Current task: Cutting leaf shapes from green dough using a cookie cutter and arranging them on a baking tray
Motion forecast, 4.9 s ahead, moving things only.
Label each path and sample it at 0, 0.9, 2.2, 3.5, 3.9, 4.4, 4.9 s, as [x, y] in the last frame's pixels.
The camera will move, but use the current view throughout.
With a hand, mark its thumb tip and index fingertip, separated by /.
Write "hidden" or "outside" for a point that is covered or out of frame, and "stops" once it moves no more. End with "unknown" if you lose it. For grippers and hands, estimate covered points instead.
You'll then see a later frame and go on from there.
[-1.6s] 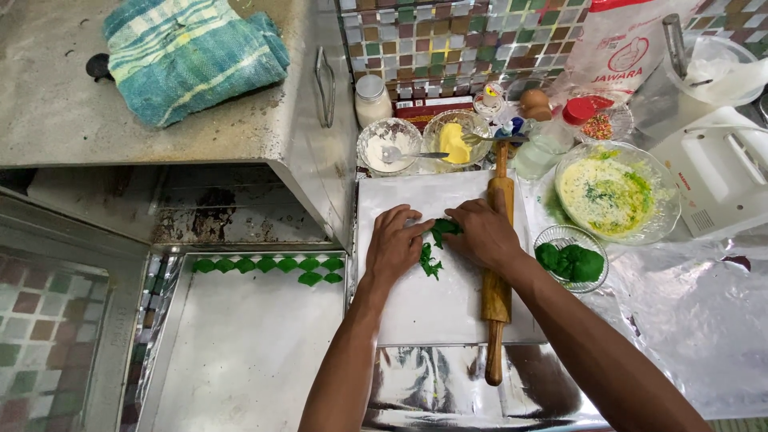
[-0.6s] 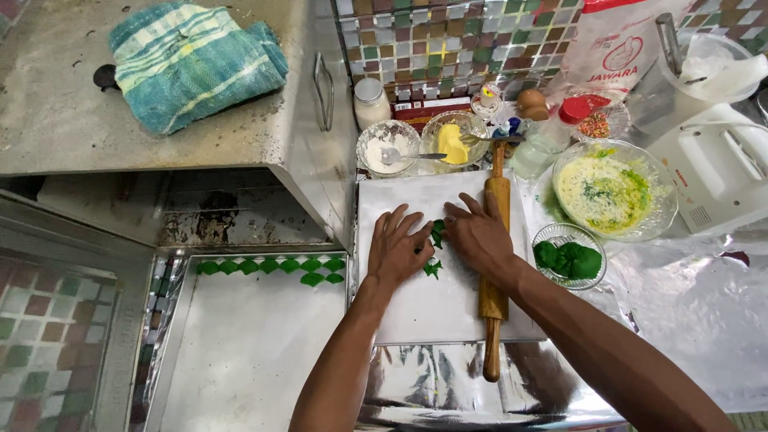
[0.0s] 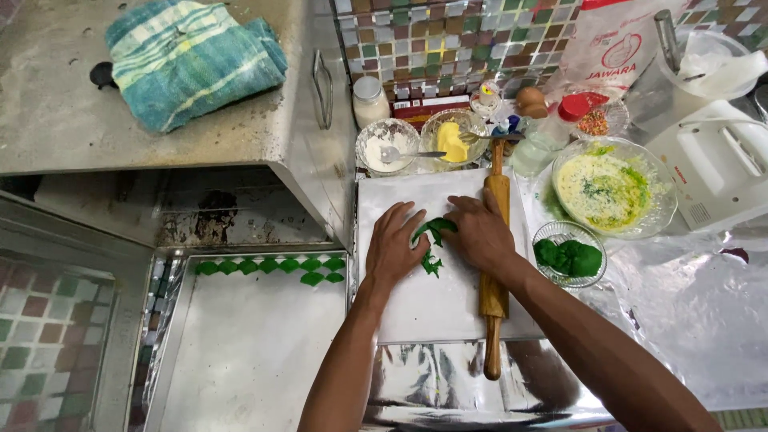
green dough scraps: [432, 244] [429, 248] [428, 251] [423, 259] stops
left hand: [422, 234]/[424, 212] [420, 232]/[420, 216] [425, 227]/[425, 224] [416, 226]/[421, 218] [416, 226]/[420, 218] [416, 225]/[421, 217] [418, 227]/[417, 229]

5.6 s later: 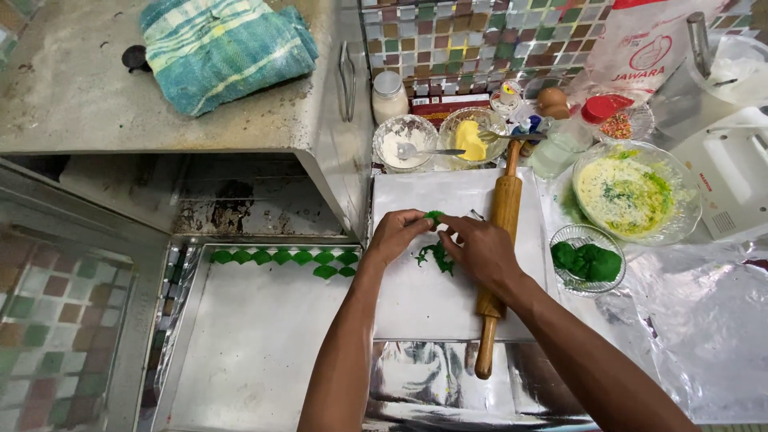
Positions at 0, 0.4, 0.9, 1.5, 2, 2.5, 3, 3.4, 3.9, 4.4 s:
green dough leaf: [434, 217] [432, 219] [427, 212] [369, 259] [305, 269] stops
left hand: [432, 224]/[438, 221] [426, 221]/[429, 211] [427, 222]/[423, 203] [372, 268]/[372, 255] [303, 272]/[298, 265] [299, 274]/[297, 266] [300, 272]/[298, 265] [292, 269]/[295, 263] [285, 269]/[288, 268] [304, 276]/[286, 274]
right hand: [445, 231]/[438, 218] [454, 240]/[448, 232] [449, 248]/[448, 243] stops

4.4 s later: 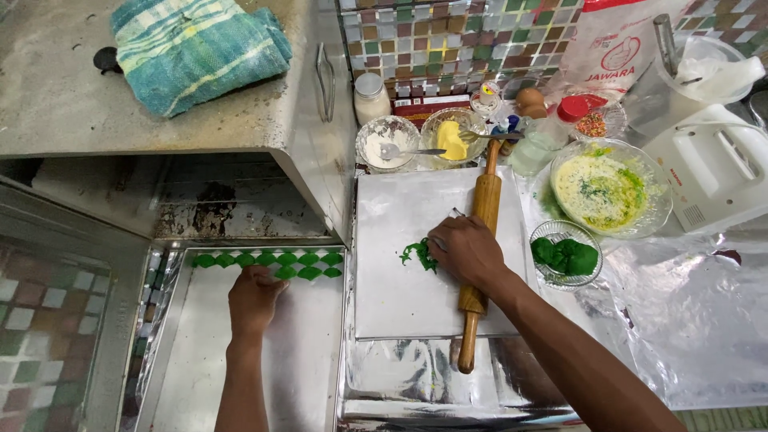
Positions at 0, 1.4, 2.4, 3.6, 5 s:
wooden rolling pin: [481, 244] [481, 244] [481, 244] [481, 244] [514, 237]
metal leaf cookie cutter: [456, 215] [449, 227] [417, 230] stops
green dough scraps: [419, 254] [442, 246] [421, 252] [407, 236] hidden
left hand: [288, 279]/[270, 278] [434, 239]/[431, 228] [401, 237]/[403, 218] [413, 235]/[409, 224] [404, 223]/[406, 227]
right hand: [432, 244]/[431, 238] [457, 237]/[457, 231] [428, 262]/[425, 257] [455, 238]/[453, 221] [496, 237]/[492, 202]

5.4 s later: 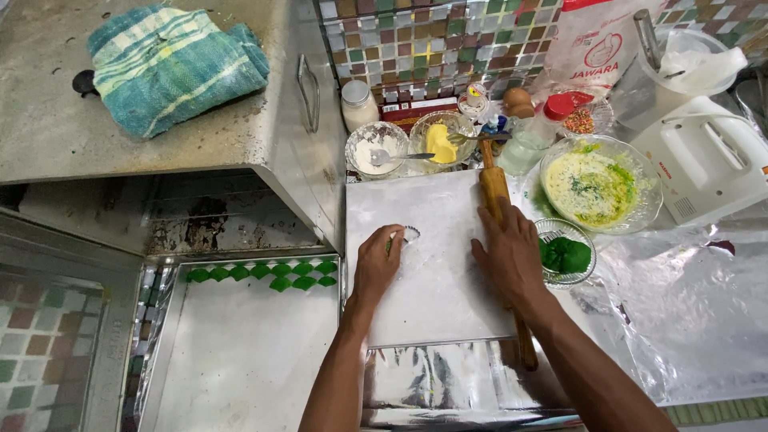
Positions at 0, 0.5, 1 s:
metal leaf cookie cutter: [409, 234] [406, 234] [437, 209]
left hand: [399, 232]/[403, 228] [386, 228]/[393, 219] [390, 230]/[395, 246]
right hand: [475, 243]/[480, 210] [423, 257]/[412, 232] [437, 225]/[438, 211]

